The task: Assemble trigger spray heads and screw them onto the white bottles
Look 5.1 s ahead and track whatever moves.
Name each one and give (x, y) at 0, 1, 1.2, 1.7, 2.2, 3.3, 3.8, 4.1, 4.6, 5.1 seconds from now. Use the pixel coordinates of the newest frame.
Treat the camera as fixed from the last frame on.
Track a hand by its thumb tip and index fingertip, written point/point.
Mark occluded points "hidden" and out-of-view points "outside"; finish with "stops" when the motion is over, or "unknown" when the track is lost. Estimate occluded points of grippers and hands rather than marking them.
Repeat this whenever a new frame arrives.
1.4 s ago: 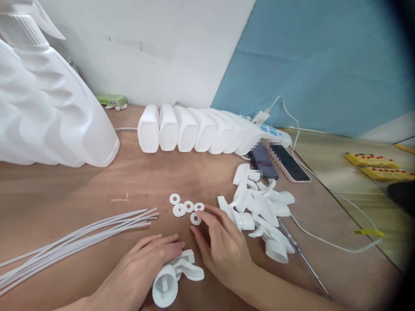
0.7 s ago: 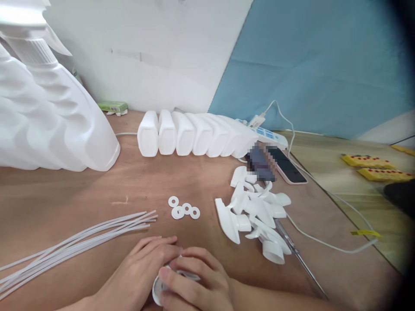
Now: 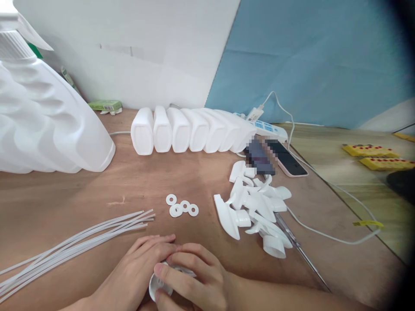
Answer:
right hand: (165, 285)/(164, 299) (170, 293)/(164, 293) (169, 293)/(165, 295) (169, 296)/(165, 294) (171, 292)/(167, 296) stops

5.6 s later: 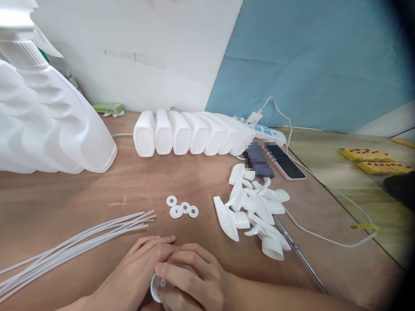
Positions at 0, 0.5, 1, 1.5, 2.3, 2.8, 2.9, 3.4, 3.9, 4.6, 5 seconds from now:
white trigger spray head: (165, 282) (165, 283) (170, 276) (168, 276) (165, 274) (165, 272) (169, 274) (171, 275) (165, 277) (165, 282) (172, 281)
left hand: (163, 286)/(182, 261) (161, 286)/(184, 257) (159, 282)/(182, 259) (171, 296)/(181, 257) (160, 275)/(171, 253) (165, 270)/(176, 248) (167, 276)/(179, 249) (167, 282)/(181, 259) (166, 282)/(177, 266) (165, 287)/(172, 284) (162, 290)/(182, 270)
right hand: (170, 293)/(164, 294) (171, 296)/(166, 291) (171, 291)/(164, 277) (169, 284)/(163, 275) (170, 283)/(164, 281) (256, 246)/(273, 224) (253, 237)/(269, 220) (203, 299)/(192, 284) (167, 290)/(164, 272) (186, 261)/(172, 257) (184, 223)/(171, 218)

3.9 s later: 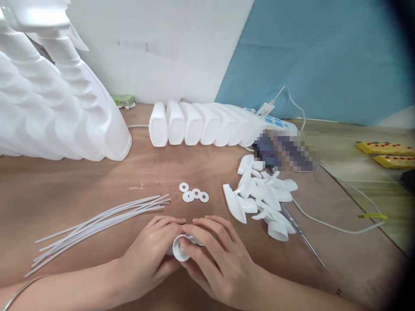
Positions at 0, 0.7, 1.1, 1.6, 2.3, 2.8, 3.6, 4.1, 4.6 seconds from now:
white trigger spray head: (184, 246) (184, 250) (189, 251) stops
white ring washer: (188, 197) (188, 197) (187, 197) (180, 208) stops
left hand: (184, 251)/(192, 240) (183, 255)/(190, 252) (180, 257)/(197, 242) (180, 253)/(199, 241) (181, 257)/(196, 240) stops
right hand: (187, 254)/(183, 242) (202, 233)/(191, 229) (198, 205)/(186, 200) (196, 216)/(182, 211) (202, 215)/(190, 210) (202, 221)/(191, 220) stops

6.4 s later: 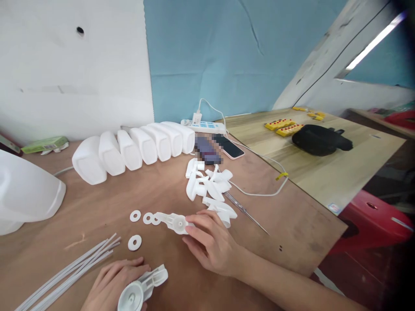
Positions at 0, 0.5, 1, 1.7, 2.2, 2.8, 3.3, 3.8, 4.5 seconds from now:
white trigger spray head: (175, 223) (168, 240) (168, 240) (168, 240) (168, 240) (168, 240) (168, 240) (168, 240) (166, 244)
white trigger spray head: (220, 210) (218, 211) (207, 209) (196, 218) (193, 229) stops
white trigger spray head: (194, 187) (194, 187) (194, 187) (194, 187) (194, 187) (183, 182) (185, 182) (180, 182) (157, 193)
right hand: (192, 237)/(185, 229) (234, 228)/(217, 219) (207, 217)/(204, 201) (195, 212)/(193, 210) (204, 199)/(203, 195) (191, 206)/(186, 190) (221, 187)/(222, 179) (186, 188)/(173, 184) (150, 246)/(142, 243)

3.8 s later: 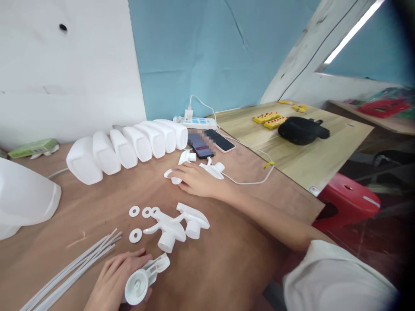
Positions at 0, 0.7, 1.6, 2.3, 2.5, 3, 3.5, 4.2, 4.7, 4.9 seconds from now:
white trigger spray head: (145, 279) (151, 277) (151, 275) (151, 276) (151, 275) (155, 272) (162, 284) (155, 282) stops
white trigger spray head: (168, 230) (165, 234) (155, 216) stops
white trigger spray head: (175, 176) (154, 188) (154, 188) (154, 188) (154, 188) (154, 188) (154, 188) (148, 185) (117, 267) (124, 270)
clear-handled screwdriver: (234, 200) (234, 200) (234, 200) (234, 200) (234, 200) (227, 195) (240, 180) (153, 186) (141, 222) (155, 198)
left hand: (145, 282)/(148, 260) (138, 283)/(140, 251) (131, 286)/(140, 282) (129, 290)/(138, 292) (132, 289)/(135, 283) (130, 296)/(137, 291) (134, 309)/(152, 302) (118, 310)/(122, 293) (103, 284)/(123, 265) (98, 270)/(120, 280)
right hand: (182, 182)/(169, 178) (151, 235)/(143, 232) (144, 276)/(138, 281) (145, 277)/(137, 284) (141, 284)/(132, 283) (219, 201)/(221, 191) (231, 186)/(232, 182) (146, 188)/(145, 186) (101, 240)/(111, 253) (112, 214)/(114, 234)

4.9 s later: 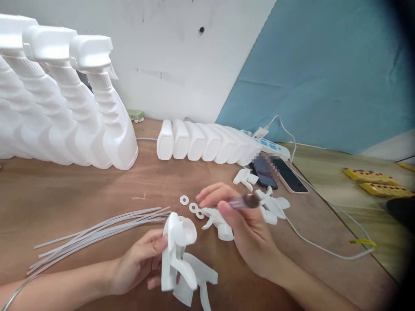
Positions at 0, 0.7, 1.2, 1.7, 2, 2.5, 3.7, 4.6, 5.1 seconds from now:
white trigger spray head: (176, 248) (166, 237) (170, 238) (171, 239) (170, 240) (171, 243) (174, 181) stops
clear-handled screwdriver: (232, 204) (237, 249) (215, 258) (220, 263) (234, 223) (234, 223) (234, 187) (227, 197) (252, 202)
left hand: (172, 237)/(176, 255) (170, 213)/(164, 250) (174, 218)/(170, 243) (174, 219)/(170, 243) (176, 221)/(173, 238) (179, 223)/(175, 242) (183, 169)/(176, 183) (184, 173)/(180, 179) (182, 179)/(180, 183)
right hand: (219, 202)/(203, 218) (217, 249)/(216, 249) (219, 258)/(212, 283) (229, 260)/(211, 274) (222, 224)/(226, 235) (227, 222)/(229, 229) (230, 181)/(236, 188) (216, 196)/(214, 200) (236, 201)/(235, 202)

